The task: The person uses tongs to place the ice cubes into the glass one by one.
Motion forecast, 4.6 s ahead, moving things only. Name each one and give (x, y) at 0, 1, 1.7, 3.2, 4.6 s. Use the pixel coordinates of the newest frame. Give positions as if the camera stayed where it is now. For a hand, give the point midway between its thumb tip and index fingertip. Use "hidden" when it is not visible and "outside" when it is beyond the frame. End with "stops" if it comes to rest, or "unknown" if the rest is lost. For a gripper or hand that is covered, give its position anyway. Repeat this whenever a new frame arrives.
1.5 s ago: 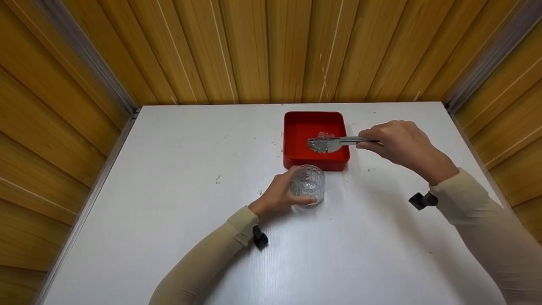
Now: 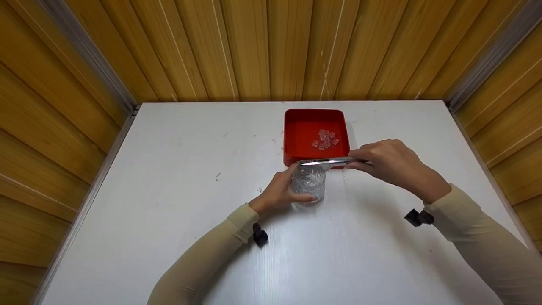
metal tongs: (335, 162) (334, 163) (331, 158) (336, 134) (333, 132)
right hand: (353, 169) (351, 172) (351, 165) (348, 143) (344, 140)

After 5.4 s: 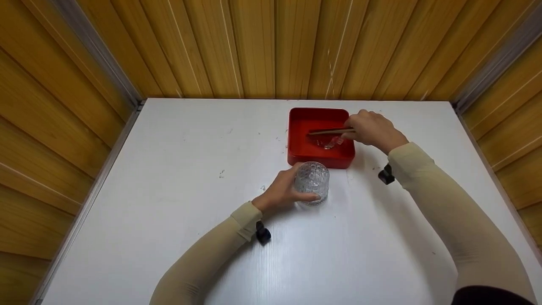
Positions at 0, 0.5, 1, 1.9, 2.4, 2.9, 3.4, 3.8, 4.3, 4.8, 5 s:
metal tongs: (338, 131) (338, 132) (340, 130) (342, 132) (341, 138) (337, 147) (336, 161) (335, 162) (336, 163) (336, 161) (335, 159)
clear ice cube: (320, 142) (320, 142) (323, 140) hidden hidden (316, 155) hidden hidden hidden hidden hidden
right hand: (348, 140) (349, 140) (353, 140) (359, 143) (361, 148) (359, 159) (355, 170) (355, 172) (355, 174) (354, 171) (355, 168)

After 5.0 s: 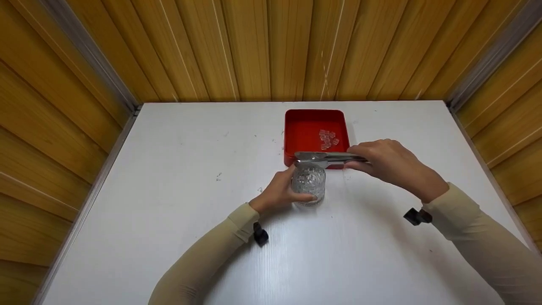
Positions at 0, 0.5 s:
metal tongs: (331, 158) (333, 142)
right hand: (351, 168) (354, 154)

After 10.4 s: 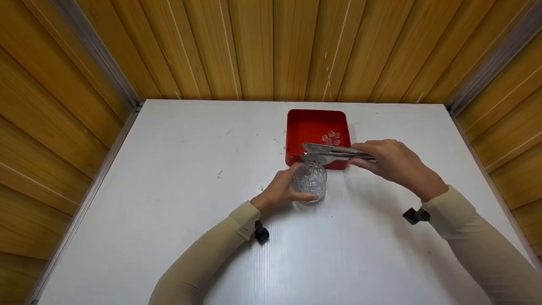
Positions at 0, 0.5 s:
metal tongs: (337, 152) (340, 140)
right hand: (355, 162) (358, 150)

